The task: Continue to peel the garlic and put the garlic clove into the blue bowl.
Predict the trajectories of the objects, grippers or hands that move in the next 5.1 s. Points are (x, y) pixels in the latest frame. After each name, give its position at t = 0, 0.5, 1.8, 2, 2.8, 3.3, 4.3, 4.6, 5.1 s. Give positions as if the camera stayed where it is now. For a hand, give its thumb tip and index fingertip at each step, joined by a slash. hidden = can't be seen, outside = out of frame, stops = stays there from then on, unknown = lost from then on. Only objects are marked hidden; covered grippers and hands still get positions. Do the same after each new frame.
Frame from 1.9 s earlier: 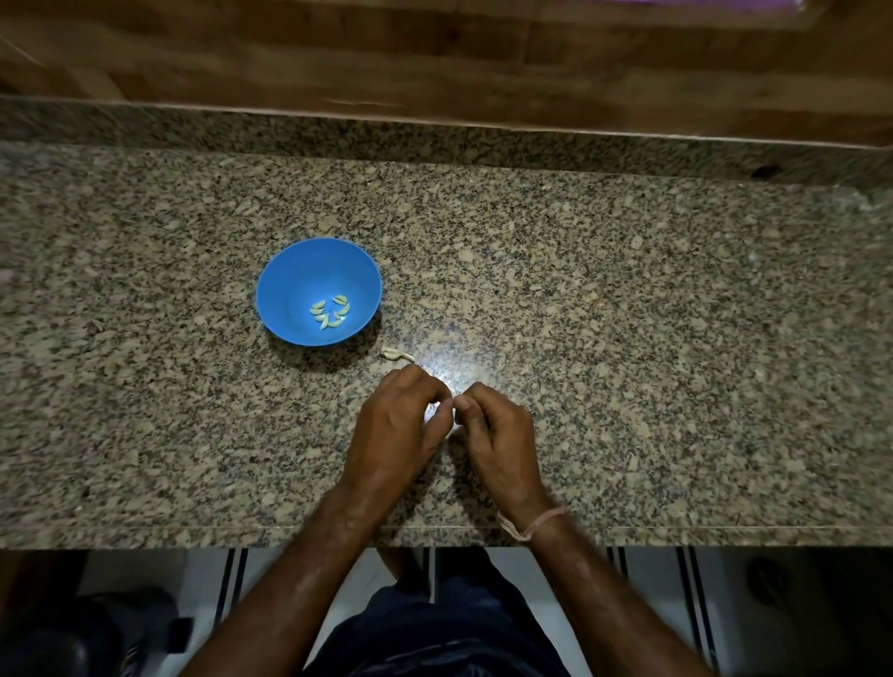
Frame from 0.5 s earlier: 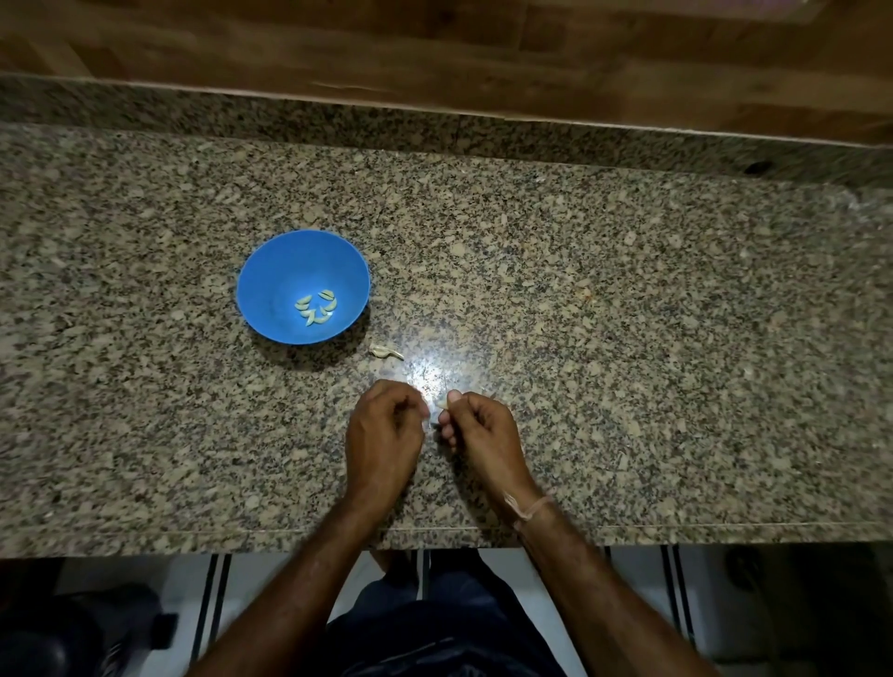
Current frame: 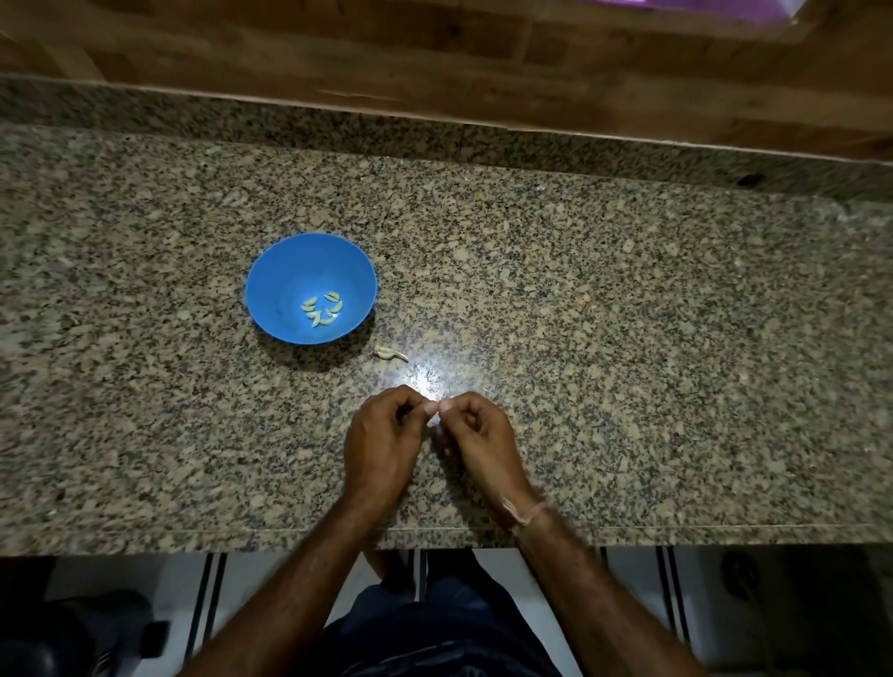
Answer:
papery garlic skin scraps: (434, 417) hidden hidden hidden hidden hidden (380, 472) (373, 492) (361, 525)
left hand: (432, 400)/(429, 414) (333, 413)/(329, 413) (443, 453)/(394, 424) (428, 468)/(371, 450) (391, 483)/(347, 458) (376, 484)/(332, 470) (346, 457)/(377, 457) (329, 474)/(340, 495) (303, 485)/(328, 507)
right hand: (444, 402)/(439, 421) (448, 439)/(433, 427) (534, 404)/(559, 355) (508, 401)/(529, 351) (444, 441)/(448, 381) (395, 478)/(366, 435) (386, 476)/(377, 476) (451, 459)/(440, 400) (402, 476)/(371, 424)

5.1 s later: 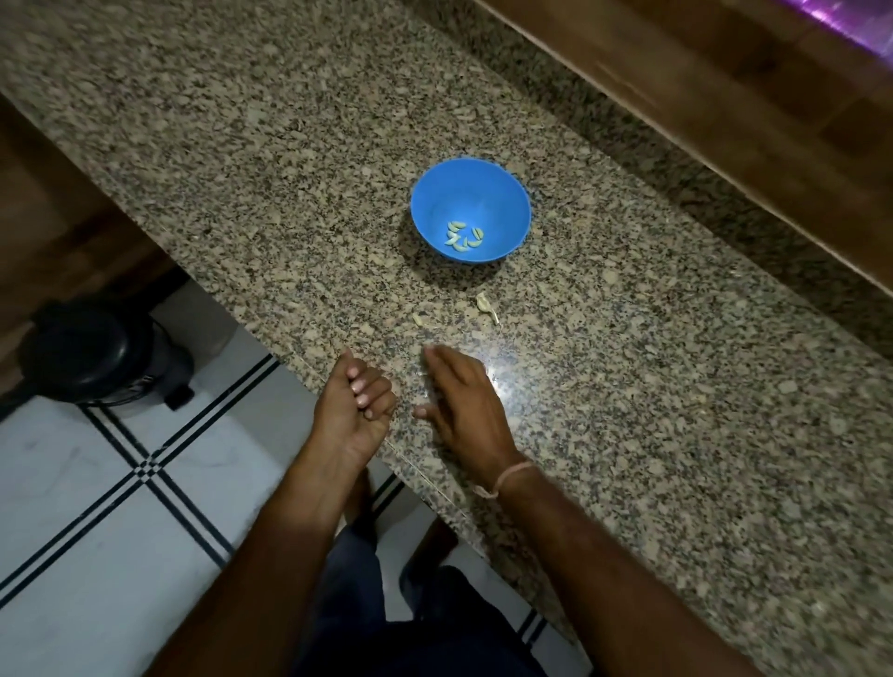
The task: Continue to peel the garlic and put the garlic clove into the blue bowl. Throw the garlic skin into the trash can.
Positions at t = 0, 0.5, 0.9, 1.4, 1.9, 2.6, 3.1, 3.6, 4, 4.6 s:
papery garlic skin scraps: (366, 410) (358, 419) (297, 431) hidden hidden hidden hidden hidden hidden hidden
left hand: (350, 347)/(355, 373) (340, 354)/(347, 382) (288, 363)/(283, 392) outside outside (29, 366)/(45, 352) (31, 338)/(63, 336) outside outside (226, 312)/(235, 281)
right hand: (422, 406)/(431, 347) (427, 376)/(420, 368) (375, 364)/(367, 378) (10, 353)/outside outside (69, 346)/(60, 349) (36, 332)/(45, 323) outside/(7, 318) outside (279, 326)/(285, 319)

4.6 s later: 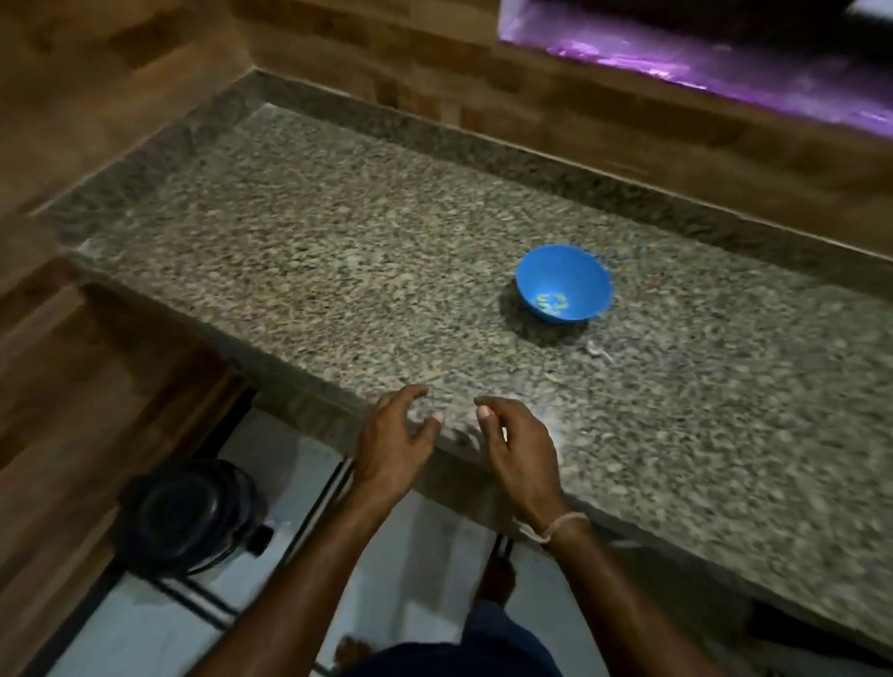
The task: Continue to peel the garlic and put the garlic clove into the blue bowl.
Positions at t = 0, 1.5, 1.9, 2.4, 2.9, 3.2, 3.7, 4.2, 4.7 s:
garlic piece with dry stalk: (597, 350) (598, 347) (598, 362) (628, 360) (644, 360) (643, 361) (630, 367) (610, 376) (599, 369)
left hand: (437, 412)/(427, 386) (563, 333)/(566, 328) (593, 359)/(601, 350) (617, 359)/(626, 353) (638, 354)/(634, 355) (634, 361)/(630, 357) (617, 370)/(621, 361) (601, 373)/(603, 373) (588, 369)/(598, 368)
right hand: (484, 409)/(476, 404) (592, 352)/(587, 336) (592, 369)/(589, 369) (629, 373)/(627, 364) (644, 369)/(641, 362) (645, 364)/(640, 365) (635, 369)/(630, 368) (611, 376)/(610, 381) (602, 361)/(598, 383)

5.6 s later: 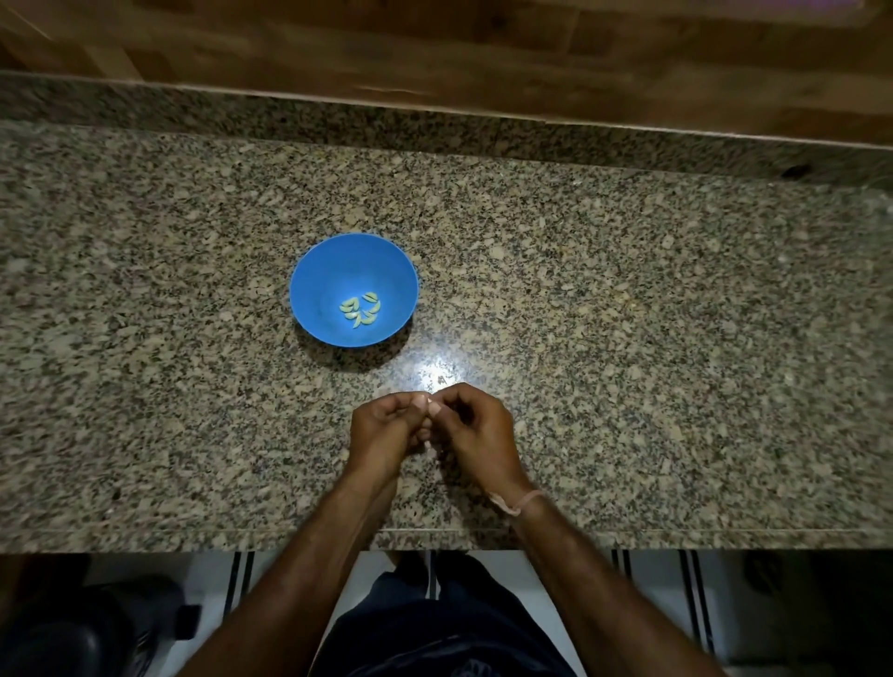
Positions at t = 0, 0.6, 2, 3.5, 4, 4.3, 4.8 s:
left hand: (422, 400)/(429, 403) (422, 379)/(419, 389) (431, 438)/(429, 430) (464, 435)/(469, 459) (467, 435)/(476, 459) (462, 433)/(473, 464) (468, 426)/(463, 439)
right hand: (433, 401)/(431, 407) (465, 436)/(468, 438) (464, 436)/(474, 442) (478, 434)/(487, 467) (479, 422)/(489, 450) (476, 423)/(485, 451) (479, 424)/(483, 444)

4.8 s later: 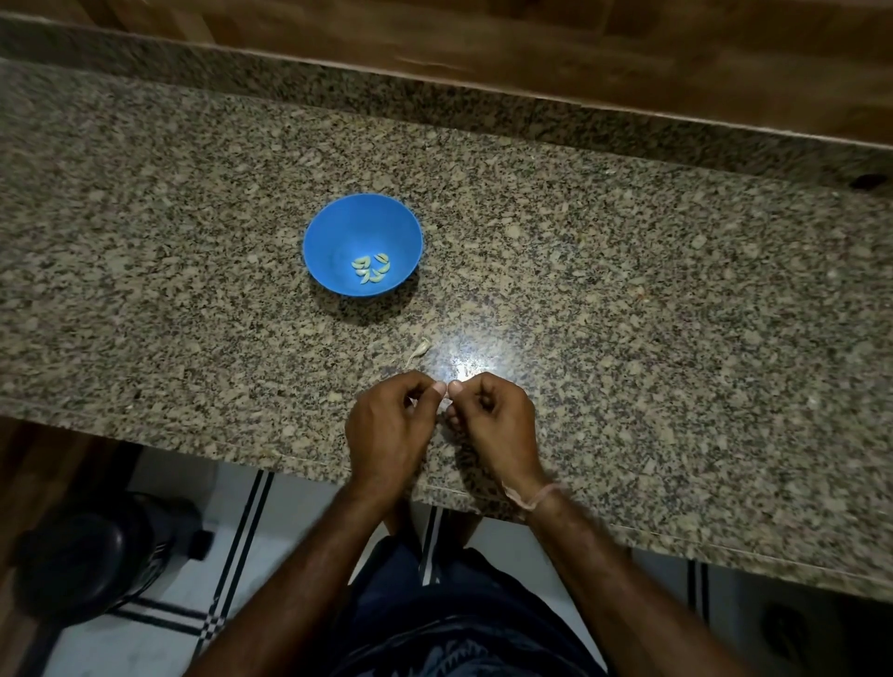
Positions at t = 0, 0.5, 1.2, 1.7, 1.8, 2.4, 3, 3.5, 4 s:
left hand: (440, 381)/(435, 393) (439, 382)/(444, 406) (432, 371)/(446, 383) (434, 381)/(438, 377) (433, 380)/(438, 377) (437, 374)/(439, 377) (437, 380)/(436, 402) (436, 387)/(442, 412) (440, 383)/(449, 393)
right hand: (453, 382)/(455, 403) (457, 384)/(453, 396) (458, 382)/(454, 382) (450, 386)/(449, 385) (448, 387)/(447, 386) (451, 381)/(448, 379) (460, 377)/(468, 405) (461, 378)/(470, 404) (454, 387)/(450, 400)

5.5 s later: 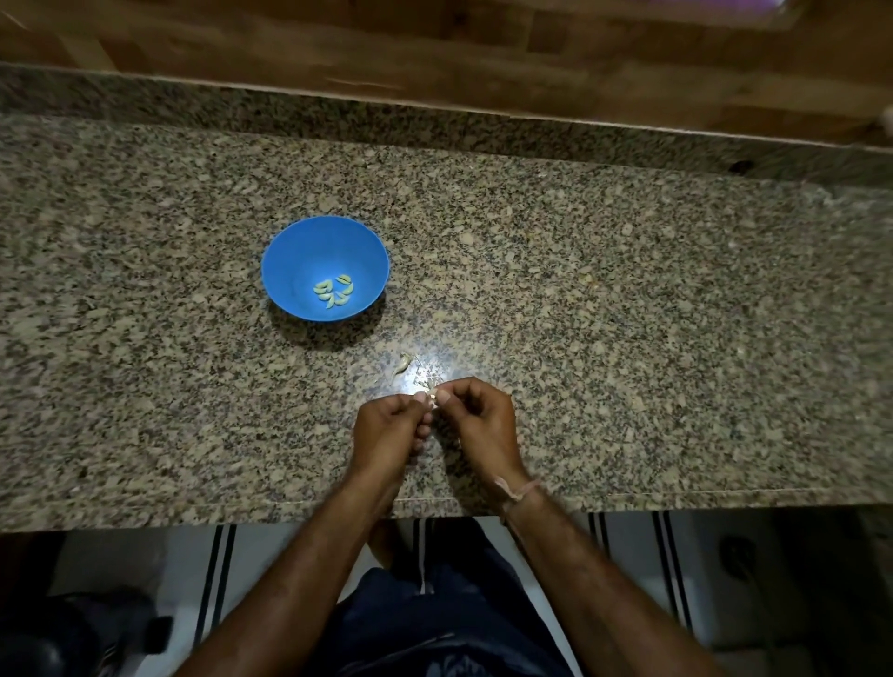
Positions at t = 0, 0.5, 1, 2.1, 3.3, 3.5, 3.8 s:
left hand: (425, 394)/(432, 414) (422, 387)/(430, 383) (422, 376)/(431, 390) (423, 379)/(432, 385) (429, 401)/(434, 398) (428, 399)/(433, 406) (416, 406)/(426, 411)
right hand: (440, 394)/(437, 398) (441, 382)/(437, 399) (448, 379)/(444, 383) (458, 392)/(443, 377) (491, 422)/(487, 386) (507, 413)/(498, 380) (460, 400)/(448, 373)

